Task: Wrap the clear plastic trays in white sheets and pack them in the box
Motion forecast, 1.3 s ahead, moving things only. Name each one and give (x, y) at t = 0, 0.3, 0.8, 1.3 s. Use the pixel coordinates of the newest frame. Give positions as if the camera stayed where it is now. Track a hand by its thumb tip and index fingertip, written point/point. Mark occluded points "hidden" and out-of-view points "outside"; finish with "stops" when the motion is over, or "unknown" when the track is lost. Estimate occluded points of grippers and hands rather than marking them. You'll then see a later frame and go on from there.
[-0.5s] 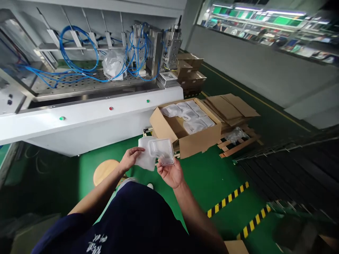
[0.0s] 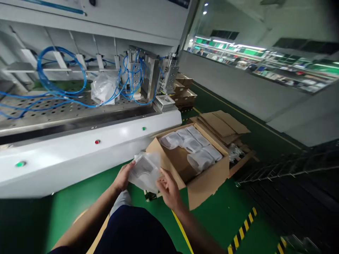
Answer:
clear plastic tray: (150, 168) (140, 132) (166, 112) (171, 99)
white wrapping sheet: (143, 174) (135, 138) (125, 128) (126, 128)
left hand: (135, 160)/(141, 166) (132, 124)/(135, 134) (122, 123)/(120, 128) (121, 124)/(119, 129)
right hand: (156, 179)/(157, 169) (141, 135)/(147, 124) (166, 113)/(169, 115) (171, 99)/(174, 101)

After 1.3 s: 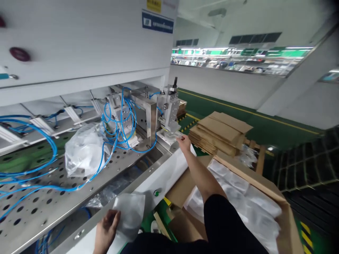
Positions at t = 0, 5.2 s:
clear plastic tray: (175, 135) (169, 139)
white wrapping sheet: (129, 213) outside
left hand: (119, 212)/(119, 217) outside/(112, 242)
right hand: (177, 137)/(180, 137) (156, 249)/(158, 252)

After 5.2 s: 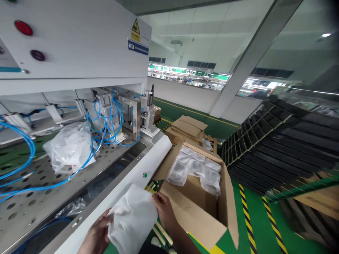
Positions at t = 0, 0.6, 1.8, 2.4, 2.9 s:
white wrapping sheet: (132, 217) (137, 205) (152, 210) (154, 205) (149, 223)
left hand: (115, 213)/(117, 207) (126, 197)/(126, 198) (132, 200)/(130, 198) (146, 207)/(145, 213) (138, 214)/(138, 213)
right hand: (152, 195)/(154, 202) (158, 195)/(158, 203) (164, 197)/(162, 204) (158, 199)/(157, 205) (146, 211)/(145, 214)

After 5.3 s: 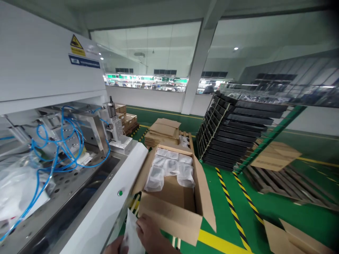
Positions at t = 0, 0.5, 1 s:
white wrapping sheet: (132, 234) (139, 225) (154, 221)
right hand: (140, 229)/(136, 230) (149, 231)/(145, 229) (161, 218)/(157, 216)

